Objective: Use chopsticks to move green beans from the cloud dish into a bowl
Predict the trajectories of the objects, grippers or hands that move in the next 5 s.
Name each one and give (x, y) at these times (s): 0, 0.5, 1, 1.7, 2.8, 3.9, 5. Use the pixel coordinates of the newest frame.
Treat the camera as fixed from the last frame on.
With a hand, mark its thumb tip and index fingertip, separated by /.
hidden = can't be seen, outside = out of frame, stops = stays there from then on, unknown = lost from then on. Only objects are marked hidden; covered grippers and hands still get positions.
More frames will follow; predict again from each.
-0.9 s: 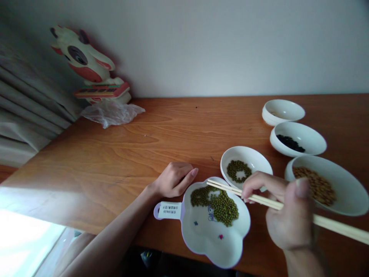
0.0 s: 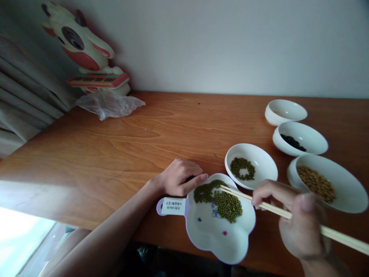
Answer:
pair of wooden chopsticks: (287, 215) (286, 213) (299, 213) (317, 232) (294, 214) (288, 208) (282, 206)
right hand: (304, 198)/(258, 215) (297, 194)/(256, 211) (364, 204)/(269, 212) (368, 226)/(273, 222) (312, 189)/(259, 210) (303, 182)/(255, 206) (287, 180)/(252, 204)

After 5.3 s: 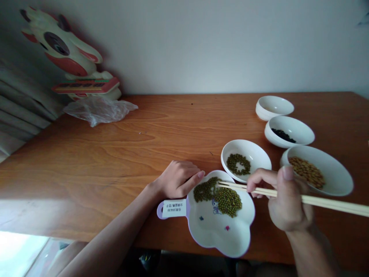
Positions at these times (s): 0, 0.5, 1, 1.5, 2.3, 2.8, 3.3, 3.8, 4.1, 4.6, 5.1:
pair of wooden chopsticks: (278, 194) (309, 171) (282, 198) (281, 206) (277, 191) (267, 184) (278, 189) (280, 195) (280, 195) (280, 194) hidden
right hand: (281, 167)/(249, 195) outside/(302, 170) (268, 179)/(261, 196) (282, 190)/(253, 204) (269, 172)/(252, 195) (269, 161)/(247, 190) (287, 165)/(253, 191) (285, 174)/(253, 198) (283, 173)/(253, 197) (279, 172)/(252, 196) unknown

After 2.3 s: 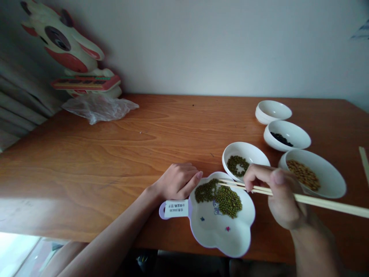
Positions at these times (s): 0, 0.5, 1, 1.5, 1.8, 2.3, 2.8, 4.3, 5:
pair of wooden chopsticks: (278, 193) (269, 186) (279, 191) (281, 197) (281, 197) (280, 195) hidden (282, 200) (283, 201)
right hand: (271, 174)/(253, 196) (272, 164)/(248, 191) (289, 168)/(254, 193) (286, 177)/(254, 199) (284, 176)/(254, 198) (281, 175)/(253, 198) unknown

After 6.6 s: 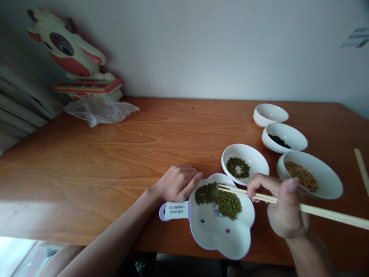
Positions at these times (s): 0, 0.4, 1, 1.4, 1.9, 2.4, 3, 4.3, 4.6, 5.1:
pair of wooden chopsticks: (278, 202) (284, 204) (293, 208) (286, 207) (282, 204) (286, 204) (282, 203) stops

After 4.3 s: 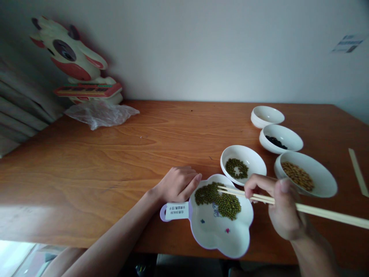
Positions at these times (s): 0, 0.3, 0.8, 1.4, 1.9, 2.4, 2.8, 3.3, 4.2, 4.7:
pair of wooden chopsticks: (277, 202) (278, 200) (279, 201) (279, 201) (291, 202) (304, 202) (280, 199) (278, 198) (280, 200) (272, 199)
right hand: (278, 182)/(251, 204) (287, 180)/(254, 204) (286, 180)/(254, 205) (282, 180)/(252, 204) (318, 182)/(264, 206) outside/(284, 201) (288, 179)/(253, 200) (288, 180)/(251, 200) (288, 180)/(252, 201) (275, 178)/(246, 201)

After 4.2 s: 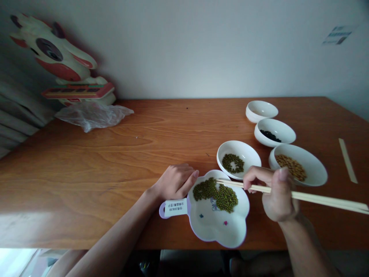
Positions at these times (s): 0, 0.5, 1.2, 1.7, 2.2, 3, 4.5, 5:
pair of wooden chopsticks: (273, 191) (265, 190) (276, 195) (271, 196) (276, 197) (279, 201) (275, 186) (264, 192)
right hand: (279, 172)/(247, 193) (268, 171)/(242, 194) (271, 174)/(250, 196) (259, 175)/(239, 194) (265, 176)/(254, 213) (263, 176)/(258, 218) (273, 161)/(250, 196) (263, 169)/(240, 200)

